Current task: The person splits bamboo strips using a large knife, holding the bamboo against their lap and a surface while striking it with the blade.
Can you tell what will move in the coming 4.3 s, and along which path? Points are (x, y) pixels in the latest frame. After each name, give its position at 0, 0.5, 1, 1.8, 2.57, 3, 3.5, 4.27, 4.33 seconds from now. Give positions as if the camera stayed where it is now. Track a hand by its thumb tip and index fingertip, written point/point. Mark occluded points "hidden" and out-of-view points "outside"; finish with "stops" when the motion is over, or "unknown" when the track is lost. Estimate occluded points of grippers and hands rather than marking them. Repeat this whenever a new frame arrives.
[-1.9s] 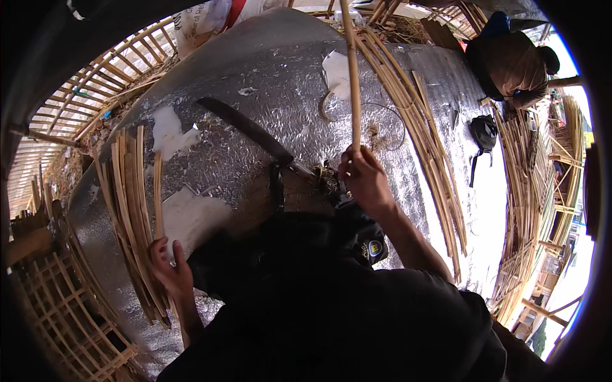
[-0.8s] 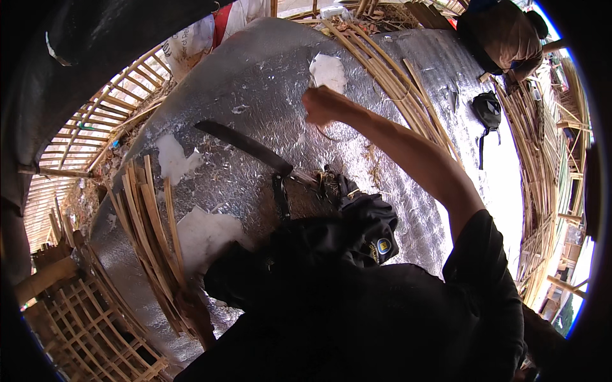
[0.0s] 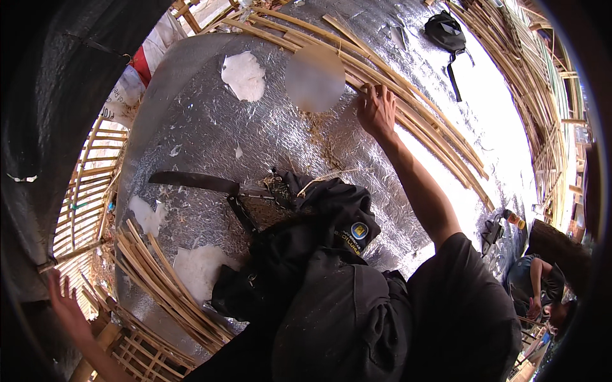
long bamboo strip: (361, 86) (322, 79) (213, 147) (181, 167) (234, 199) (235, 203) (232, 195) (234, 203) (234, 203)
short pale bamboo strip: hidden hidden hidden hidden (155, 286) (153, 300) (170, 271) (170, 285) (170, 285)
left hand: (50, 285)/(51, 271) (111, 222)/(109, 221) (177, 215)/(159, 204) (168, 288)/(171, 292) (197, 301)/(191, 303) (168, 303)/(166, 300) (181, 266)/(178, 258) (184, 317)/(182, 317) (184, 317)/(182, 317)
right hand: (361, 98)/(366, 86) (361, 108)/(361, 105) (296, 164)/(299, 167) (256, 197)/(254, 178) (236, 233)/(240, 230) stops

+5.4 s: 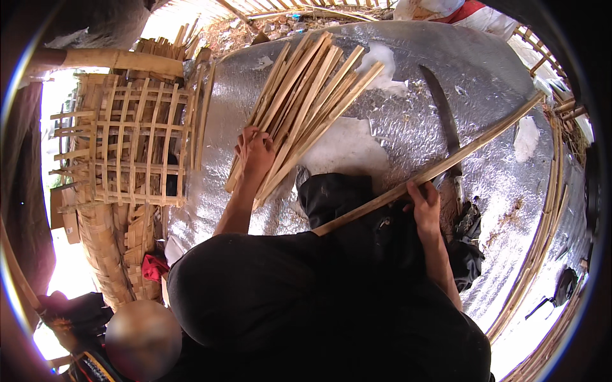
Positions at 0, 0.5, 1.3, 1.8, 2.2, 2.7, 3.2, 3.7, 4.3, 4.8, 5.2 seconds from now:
long bamboo strip: (440, 168) (444, 166) (442, 162) (435, 147) (434, 149) (438, 150) stops
short brownish bamboo strip: (265, 100) (266, 82) (404, 160) (402, 156) (398, 156) (399, 156) (398, 162) stops
left hand: (269, 141)/(266, 136) (248, 117)/(255, 118) (372, 184)/(376, 178) (393, 168)/(395, 161) (387, 169)/(388, 162) (383, 173)/(385, 166) (372, 178)/(375, 172) (375, 181)/(379, 175) (377, 178)/(379, 173) (380, 179)/(382, 173) (382, 180)/(381, 176)
right hand: (410, 183)/(410, 183) (409, 183)/(408, 183) (404, 184)/(404, 178) (423, 158)/(421, 148) (436, 151)/(434, 142) (439, 151)/(437, 143) (434, 152)/(432, 143) (435, 153)/(433, 141) (436, 151)/(436, 137) stops

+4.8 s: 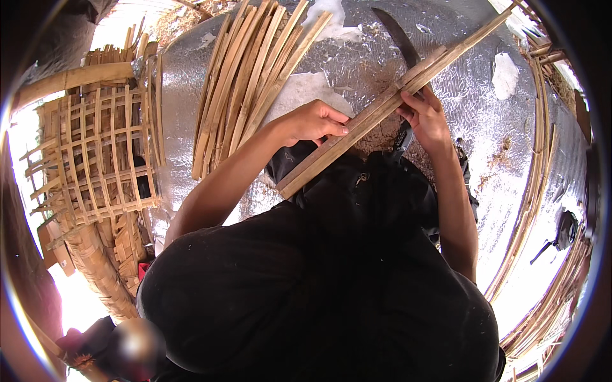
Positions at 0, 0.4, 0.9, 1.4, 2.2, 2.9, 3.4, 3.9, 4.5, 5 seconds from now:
long bamboo strip: (409, 90) (411, 89) (422, 78) (433, 66) (430, 77) (390, 96) (316, 36) (360, 67) (349, 40) (361, 44)
large machete knife: (411, 57) (411, 57) (411, 57) (411, 57) (411, 57) (411, 57) (411, 57) (424, 79) (419, 70) (431, 92)
black claw hammer: (403, 138) (403, 138) (403, 138) (403, 138) (403, 138) (403, 138) (400, 121) (377, 87) (374, 55) (378, 66)
short brownish bamboo strip: (365, 115) (368, 113) (368, 110) (366, 107) (257, 76) (247, 75) stops
left hand: (347, 133)/(350, 127) (349, 133)/(349, 129) (346, 142)/(343, 138) (336, 145)/(333, 146) (234, 74)/(233, 64) (331, 114)/(342, 104) (283, 62)/(290, 56) (367, 61)/(337, 76) (359, 36)/(328, 52) (373, 36)/(348, 58)
right hand: (406, 93)/(406, 80) (406, 94)/(406, 79) (413, 90)/(407, 84) (445, 56)/(444, 65) (439, 74)/(431, 72) (366, 120)/(374, 115) (392, 127)/(407, 113) (428, 129)/(449, 116) (372, 70)/(388, 67) (436, 148)/(443, 140)

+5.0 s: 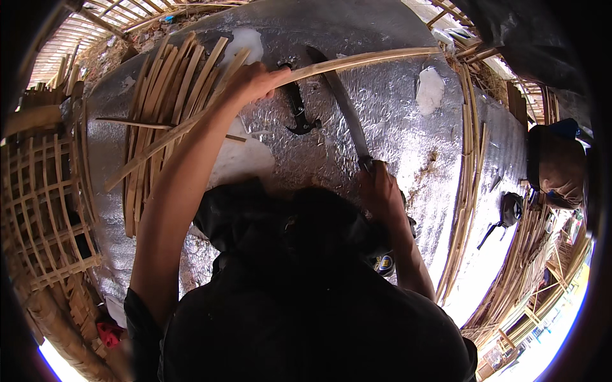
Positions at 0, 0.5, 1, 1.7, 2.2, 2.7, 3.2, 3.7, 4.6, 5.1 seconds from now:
long bamboo strip: (279, 80) (280, 78) (279, 76) (272, 81) (270, 80) (270, 86) stops
large machete knife: (352, 119) (364, 138) (316, 118) (307, 97) (328, 131) (337, 94) (321, 60) (330, 39) (325, 41) (301, 66)
left hand: (291, 70)/(265, 96) (287, 70)/(274, 89) (283, 73)/(269, 85) (283, 77)/(268, 86) (286, 72)/(274, 83) (283, 84)/(270, 81) (282, 84)/(268, 85) (280, 87)/(270, 83) (279, 86)/(269, 81) (278, 87)/(271, 87)
right hand: (361, 175)/(367, 166) (371, 205)/(373, 211) (337, 177)/(334, 166) (328, 150)/(341, 154) (352, 188)/(353, 188) (347, 146)/(353, 136) (322, 108)/(328, 107) (324, 83)/(329, 88) (330, 82)/(335, 88) (322, 108)/(328, 114)

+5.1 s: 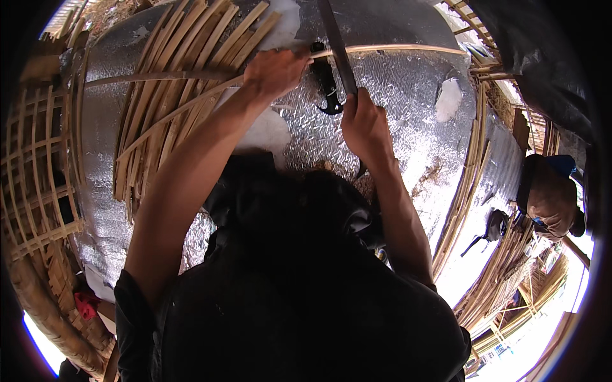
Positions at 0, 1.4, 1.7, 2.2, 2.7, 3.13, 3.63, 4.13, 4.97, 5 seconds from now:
large machete knife: (338, 48) (453, 41) (339, 66) (346, 69) (439, 74) (457, 75) (378, 72) (342, 74) (478, 89) (473, 87)
left hand: (308, 64)/(299, 62) (306, 61)/(293, 54) (309, 64)/(296, 59) (306, 59)/(296, 55) (304, 60)/(291, 51) (303, 60)/(289, 54) (303, 60)/(290, 52) (304, 57)/(294, 47) (303, 58)/(290, 53) (304, 58)/(290, 52)
right hand: (354, 95)/(357, 102) (420, 78)/(414, 90) (348, 114)/(352, 117) (357, 110)/(361, 113) (399, 103)/(397, 108) (417, 95)/(413, 108) (381, 104)/(381, 114) (356, 120)/(359, 127) (465, 108)/(440, 107) (461, 109)/(436, 108)

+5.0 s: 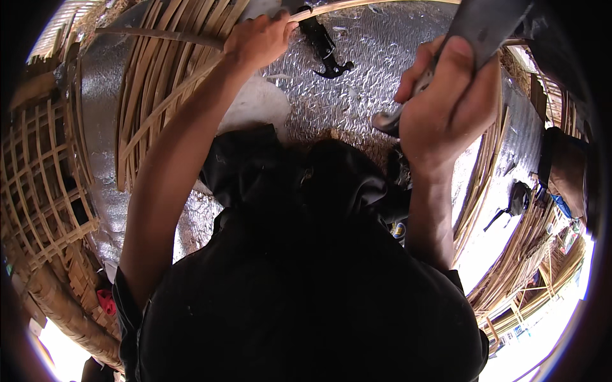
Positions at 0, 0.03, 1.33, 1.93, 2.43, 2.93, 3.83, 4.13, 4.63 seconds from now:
long bamboo strip: (287, 20) (287, 20) (285, 20) (285, 18) (291, 19) (274, 22) (286, 23) (279, 20) (280, 16)
large machete knife: (486, 21) (479, 20) (491, 23) (512, 27) (327, 34) (329, 35) (333, 38) (355, 25) (325, 31)
left hand: (294, 25)/(280, 22) (295, 24)/(281, 22) (285, 31)/(276, 11) (290, 30)/(279, 13) (286, 27)/(279, 13) (274, 31)/(267, 25) (278, 28)/(272, 21) (277, 29)/(269, 23) (280, 31)/(275, 22)
right hand: (475, 44)/(444, 47) (471, 45)/(441, 48) (438, 44)/(426, 62) (450, 54)/(440, 64) (342, 87)/(350, 89) (463, 30)/(447, 34) (353, 76)/(359, 80) (364, 71)/(369, 75) (341, 79)/(348, 82)

